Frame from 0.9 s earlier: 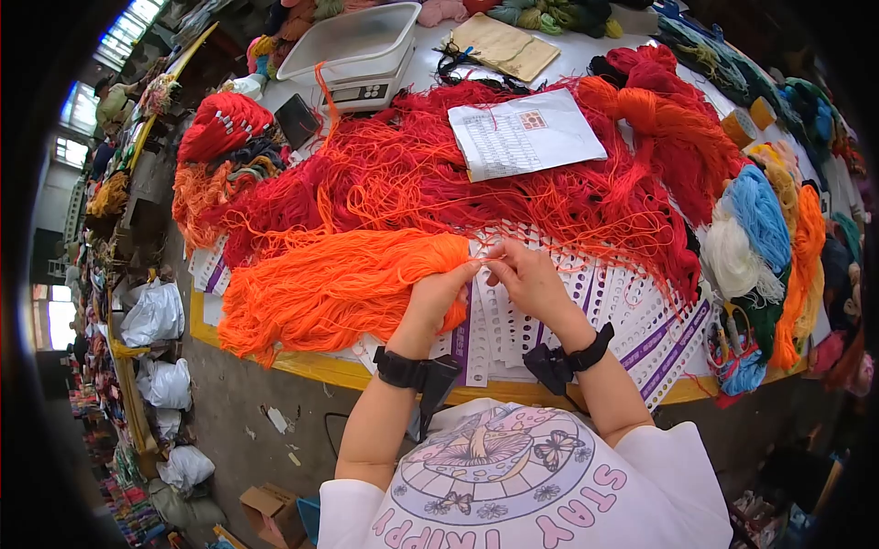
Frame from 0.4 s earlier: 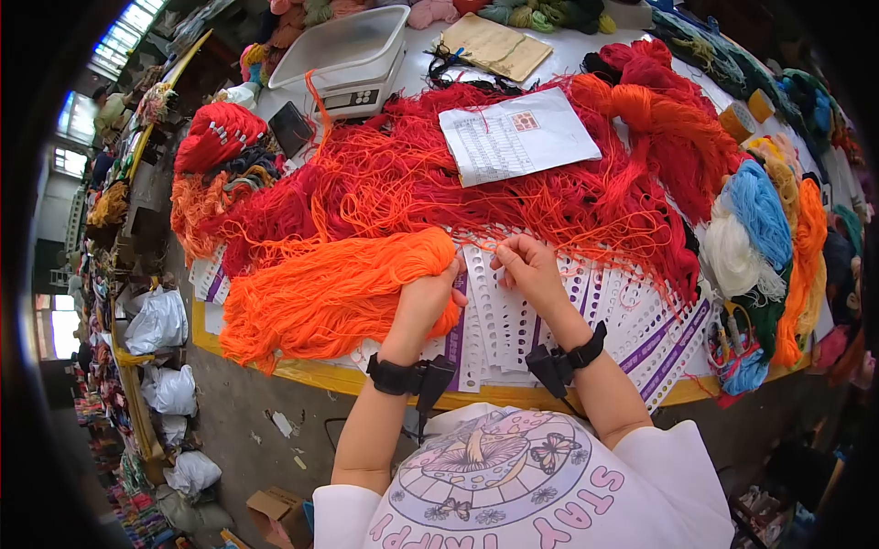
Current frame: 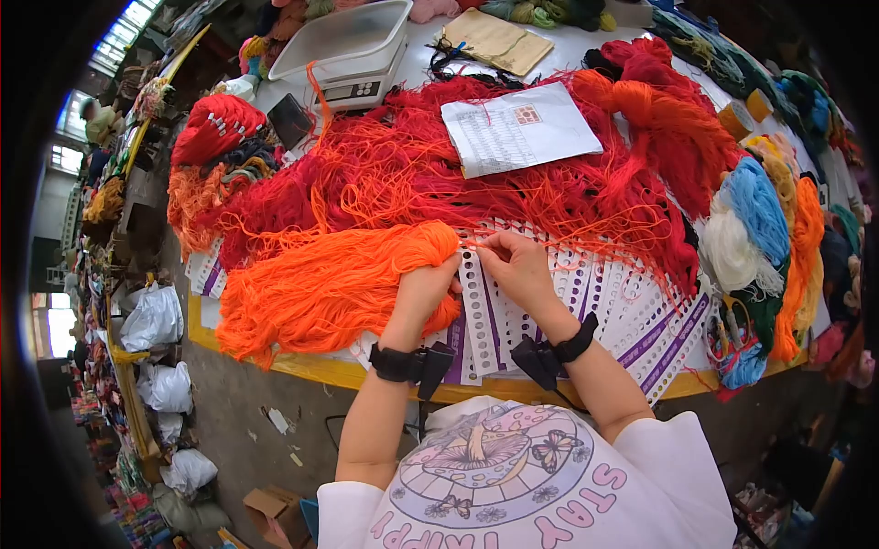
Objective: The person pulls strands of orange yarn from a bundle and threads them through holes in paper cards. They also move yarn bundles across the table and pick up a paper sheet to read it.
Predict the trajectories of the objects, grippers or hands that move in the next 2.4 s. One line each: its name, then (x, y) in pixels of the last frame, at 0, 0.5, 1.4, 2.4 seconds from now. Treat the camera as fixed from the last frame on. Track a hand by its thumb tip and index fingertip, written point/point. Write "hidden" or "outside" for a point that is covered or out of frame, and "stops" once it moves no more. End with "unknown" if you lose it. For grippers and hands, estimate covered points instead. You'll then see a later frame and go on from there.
orange yarn bundle: (339, 285) (337, 284) (303, 280) (311, 286)
orange yarn strand: (468, 244) (462, 245) (432, 251) (462, 227)
left hand: (457, 257)/(460, 262) (446, 246)/(448, 248) (380, 231)/(406, 229) (332, 235)/(350, 219)
right hand: (483, 251)/(484, 249) (477, 256)/(482, 251) (459, 252)/(458, 246) (567, 204)/(551, 202)

